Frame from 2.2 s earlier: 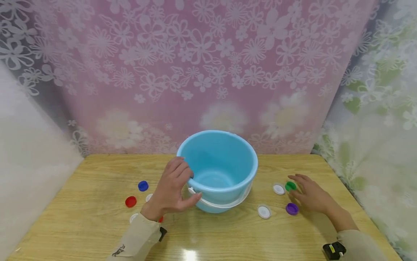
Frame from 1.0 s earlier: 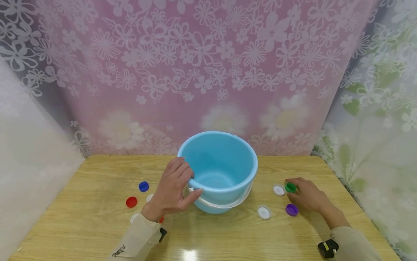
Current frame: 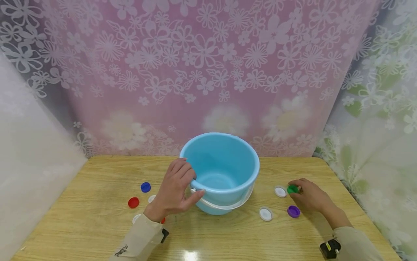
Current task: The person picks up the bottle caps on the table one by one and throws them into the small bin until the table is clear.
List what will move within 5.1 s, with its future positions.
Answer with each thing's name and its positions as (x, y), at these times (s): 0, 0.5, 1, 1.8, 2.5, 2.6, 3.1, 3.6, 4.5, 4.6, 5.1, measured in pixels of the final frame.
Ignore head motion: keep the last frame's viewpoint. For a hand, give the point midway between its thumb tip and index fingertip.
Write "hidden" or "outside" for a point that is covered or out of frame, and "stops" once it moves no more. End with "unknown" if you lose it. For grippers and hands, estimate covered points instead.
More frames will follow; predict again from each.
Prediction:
green bottle cap: (293, 189) (294, 187) (295, 180) (294, 168) (288, 155) (287, 154) (276, 148) (254, 151) (231, 158) stops
right hand: (293, 189) (294, 187) (295, 180) (295, 167) (289, 155) (288, 154) (277, 149) (256, 150) (234, 160) stops

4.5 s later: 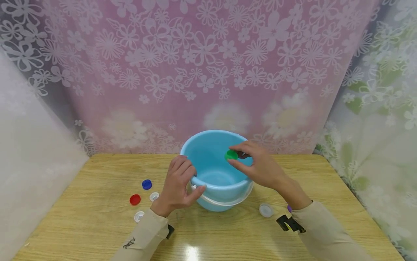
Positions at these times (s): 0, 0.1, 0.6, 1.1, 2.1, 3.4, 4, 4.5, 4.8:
green bottle cap: (231, 155) (230, 156) (230, 158) (227, 168) hidden hidden hidden hidden hidden
right hand: (234, 157) (233, 157) (232, 158) (232, 159) (265, 143) (284, 182) (282, 186) stops

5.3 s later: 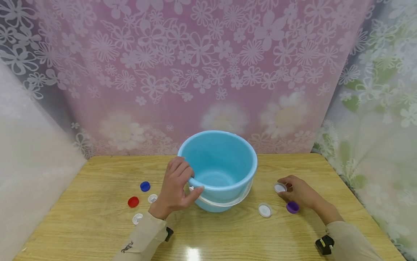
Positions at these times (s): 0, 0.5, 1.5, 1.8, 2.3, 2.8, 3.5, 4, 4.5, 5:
white bottle cap: (280, 188) (281, 188) (281, 185) (283, 181) (284, 176) (281, 169) (277, 157) (269, 154) (259, 150) (244, 153)
right hand: (282, 188) (281, 188) (283, 184) (284, 180) (285, 174) (283, 168) (280, 157) (272, 153) (261, 150) (248, 154)

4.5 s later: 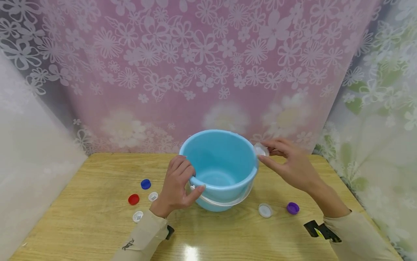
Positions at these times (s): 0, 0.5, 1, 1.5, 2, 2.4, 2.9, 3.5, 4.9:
white bottle cap: (261, 150) (246, 153) (241, 156) (240, 157) (239, 157) (239, 158) (234, 182) hidden hidden
right hand: (263, 151) (250, 154) (244, 157) (243, 158) (242, 158) (242, 159) (242, 160) (256, 157) (291, 184)

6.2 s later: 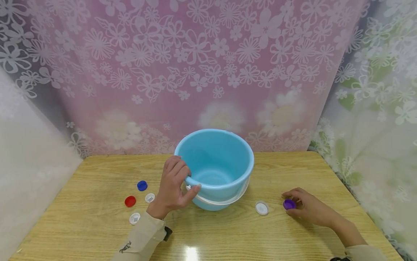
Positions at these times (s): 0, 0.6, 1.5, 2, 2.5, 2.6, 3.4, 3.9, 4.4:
purple bottle cap: (289, 204) (289, 203) (288, 203) (288, 187) (287, 168) (285, 164) (262, 143) (247, 139) (235, 146)
right hand: (287, 203) (287, 203) (287, 202) (288, 186) (287, 167) (285, 164) (263, 143) (247, 139) (236, 147)

